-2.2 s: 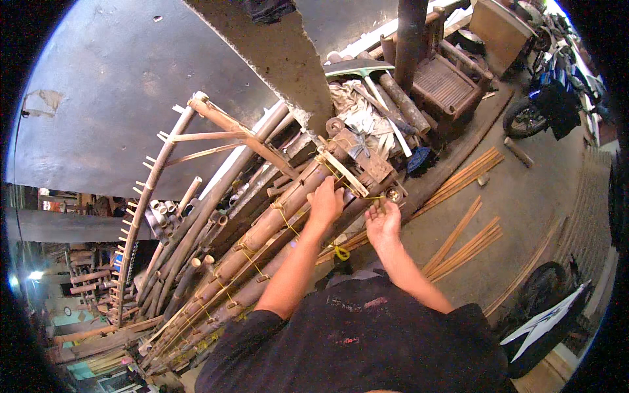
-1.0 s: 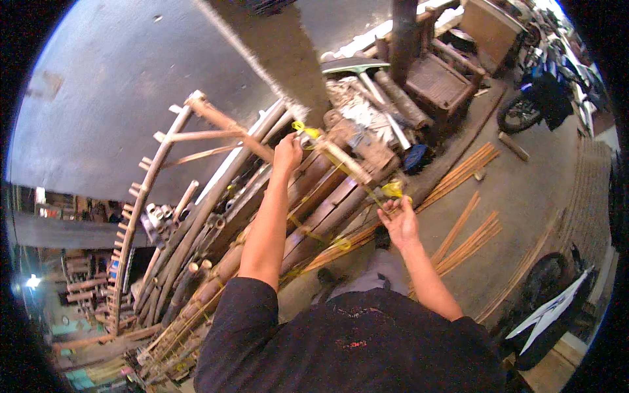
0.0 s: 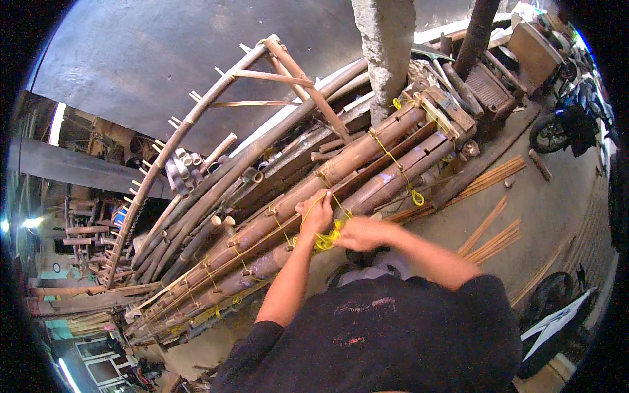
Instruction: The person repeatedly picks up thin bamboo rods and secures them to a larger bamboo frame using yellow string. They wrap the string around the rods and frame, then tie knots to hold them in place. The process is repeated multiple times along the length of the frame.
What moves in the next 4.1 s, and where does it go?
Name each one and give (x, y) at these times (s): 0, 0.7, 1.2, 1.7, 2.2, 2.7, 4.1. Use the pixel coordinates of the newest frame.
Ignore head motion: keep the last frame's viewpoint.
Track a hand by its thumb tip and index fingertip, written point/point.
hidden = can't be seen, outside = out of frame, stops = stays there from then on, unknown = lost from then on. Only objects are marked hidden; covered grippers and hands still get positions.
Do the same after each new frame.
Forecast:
yellow string with bundled ends: (241, 258) (241, 258) (241, 258) (241, 258) (241, 258) (217, 262) (196, 293)
yellow string with bundled ends: (211, 278) (211, 278) (211, 278) (211, 278) (211, 278) (211, 278) (182, 288)
left hand: (326, 194)/(326, 193) (278, 182)/(278, 181) (287, 223)/(289, 219) (260, 184)/(268, 187) (241, 239)/(239, 233) (244, 244)/(247, 236) (216, 264)/(216, 259)
right hand: (334, 238)/(339, 236) (341, 241)/(330, 247) (257, 198)/(269, 194) (292, 275)/(302, 275) (269, 277)/(264, 277) (213, 244)/(223, 245) (188, 278)/(201, 279)

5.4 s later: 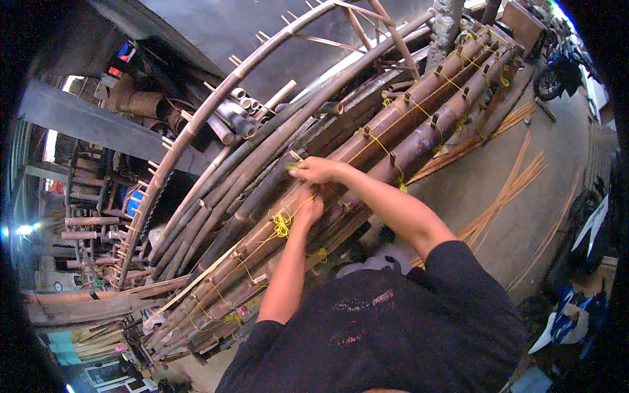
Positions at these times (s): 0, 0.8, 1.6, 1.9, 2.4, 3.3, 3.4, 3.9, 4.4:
yellow string with bundled ends: (310, 196) (307, 181) (411, 116) (411, 116) (411, 116) hidden hidden hidden hidden
yellow string with bundled ends: hidden hidden (289, 220) (270, 234) (280, 233) (327, 193) stops
yellow string with bundled ends: hidden hidden (243, 273) (243, 273) (237, 273) (228, 273) (235, 264) (244, 270) (249, 271)
left hand: (319, 189)/(318, 186) (221, 151)/(224, 152) (292, 223)/(287, 215) (280, 227)/(280, 223) (259, 185)/(264, 185) (244, 261)/(243, 253) (250, 256)/(253, 252) (219, 229)/(228, 231) (209, 270)/(210, 265)
right hand: (295, 165)/(305, 168) (345, 222)/(343, 223) (286, 232)/(284, 239) (251, 214)/(262, 212) (291, 276)/(303, 276) (214, 265)/(227, 256) (225, 249)/(238, 241) (261, 306)/(274, 306) (246, 324)/(246, 317)

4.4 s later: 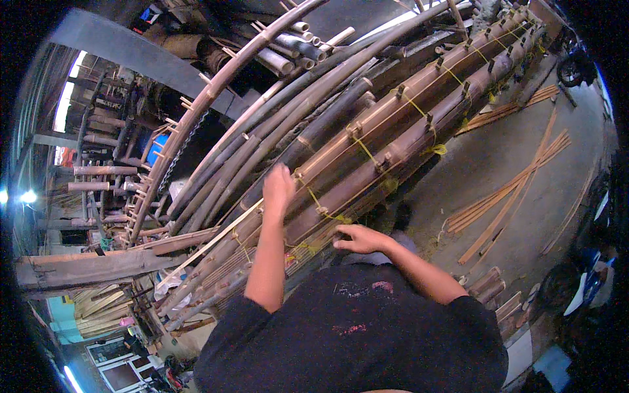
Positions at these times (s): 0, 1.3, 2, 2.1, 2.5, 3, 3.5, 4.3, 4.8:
yellow string with bundled ends: (314, 198) (307, 194) (364, 147) (364, 147) (364, 147) (364, 147) (364, 147) hidden hidden
yellow string with bundled ends: (242, 248) hidden (253, 227) (250, 228) (267, 231) (267, 231) (267, 231) (267, 231) hidden
yellow string with bundled ends: hidden hidden hidden hidden (252, 269) (243, 258) (220, 264) (246, 252) (269, 222)
left hand: (288, 168)/(285, 167) (288, 149)/(284, 150) (274, 219)/(273, 215) (271, 218)/(271, 216) (243, 187)/(251, 189) (235, 207)/(234, 201) (252, 251)/(248, 241) (236, 206)/(236, 205) (260, 162)/(249, 162)
right hand: (337, 242)/(335, 234) (317, 249)/(323, 242) (243, 202)/(258, 194) (234, 204)/(245, 214) (277, 272)/(292, 272) (286, 279)/(282, 267) (203, 255)/(210, 257) (264, 289)/(271, 285) (409, 259)/(414, 255)

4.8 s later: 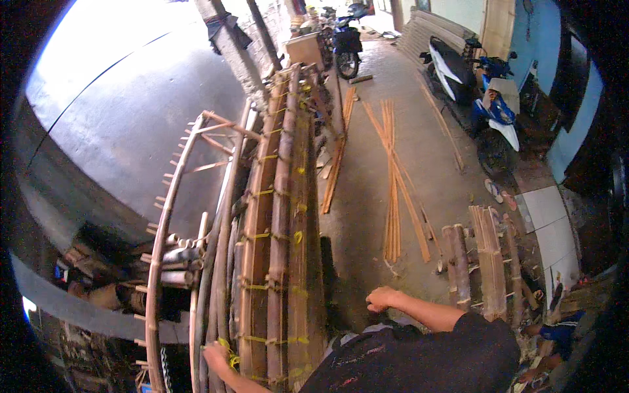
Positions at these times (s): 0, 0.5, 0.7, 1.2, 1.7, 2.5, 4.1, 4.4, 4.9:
long thin bamboo strip: (398, 172) (398, 172) (398, 172) (398, 172) (400, 169) (352, 78) (277, 133) (277, 126) (284, 127)
left hand: (216, 342)/(211, 348) (304, 180)/(301, 171) (347, 162)/(347, 155) (386, 157)/(386, 158) (390, 157)/(389, 158) (343, 102)/(340, 103) (280, 99)/(273, 101) (283, 95)/(281, 98) (288, 92)/(285, 94)
right hand: (371, 309)/(373, 304) (377, 241)/(378, 244) (411, 247)/(413, 253) (394, 179)/(397, 183) (407, 176)/(411, 176) (347, 70)/(344, 71) (329, 108)/(330, 113) (325, 98)/(327, 102) (300, 85)/(298, 86)

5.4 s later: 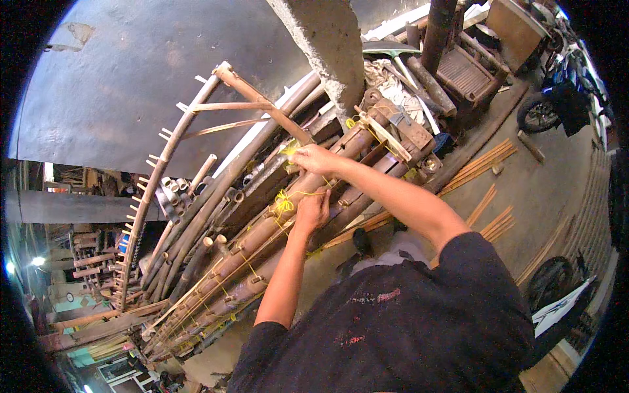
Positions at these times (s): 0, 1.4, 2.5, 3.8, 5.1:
yellow string with bundled ends: (379, 139) (356, 153) (365, 149) (369, 139) (372, 145)
left hand: (329, 193)/(326, 190) (373, 150)/(371, 150) (335, 106)/(335, 110) (370, 150)/(366, 147) (291, 228)/(284, 220)
right hand: (295, 163)/(302, 167) (337, 131)/(346, 129) (388, 199)/(395, 201) (368, 115)/(373, 123) (260, 246)/(265, 247)

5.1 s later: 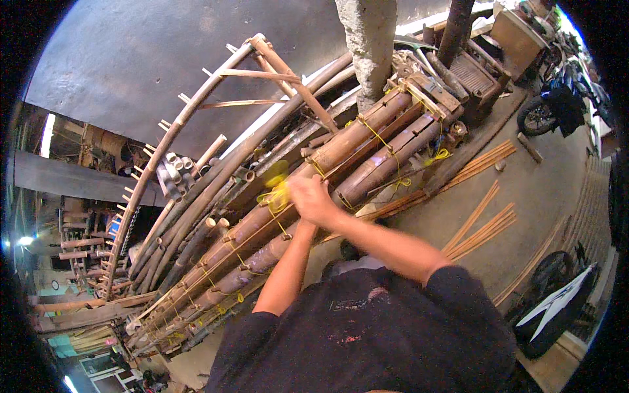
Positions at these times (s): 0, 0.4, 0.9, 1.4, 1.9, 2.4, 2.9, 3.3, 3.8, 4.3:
yellow string with bundled ends: (237, 253) (237, 253) (237, 253) (237, 253) (237, 253) (252, 267) (225, 247) (246, 255) (245, 234) (251, 236)
left hand: (330, 182)/(322, 173) (323, 179)/(322, 180) (302, 143)/(298, 147) (286, 217)/(280, 206) (278, 211)/(280, 212) (259, 175)/(259, 175) (246, 237)/(244, 229) (236, 235)/(239, 233) (228, 210)/(230, 208) (214, 259)/(214, 251)
right hand: (302, 189)/(304, 194) (325, 211)/(339, 210) (335, 231)/(341, 228) (283, 219)/(278, 227) (279, 256)/(292, 256) (271, 285)/(270, 273) (203, 228)/(216, 226) (245, 291)/(257, 289) (230, 302)/(233, 294) (182, 259)/(190, 253)

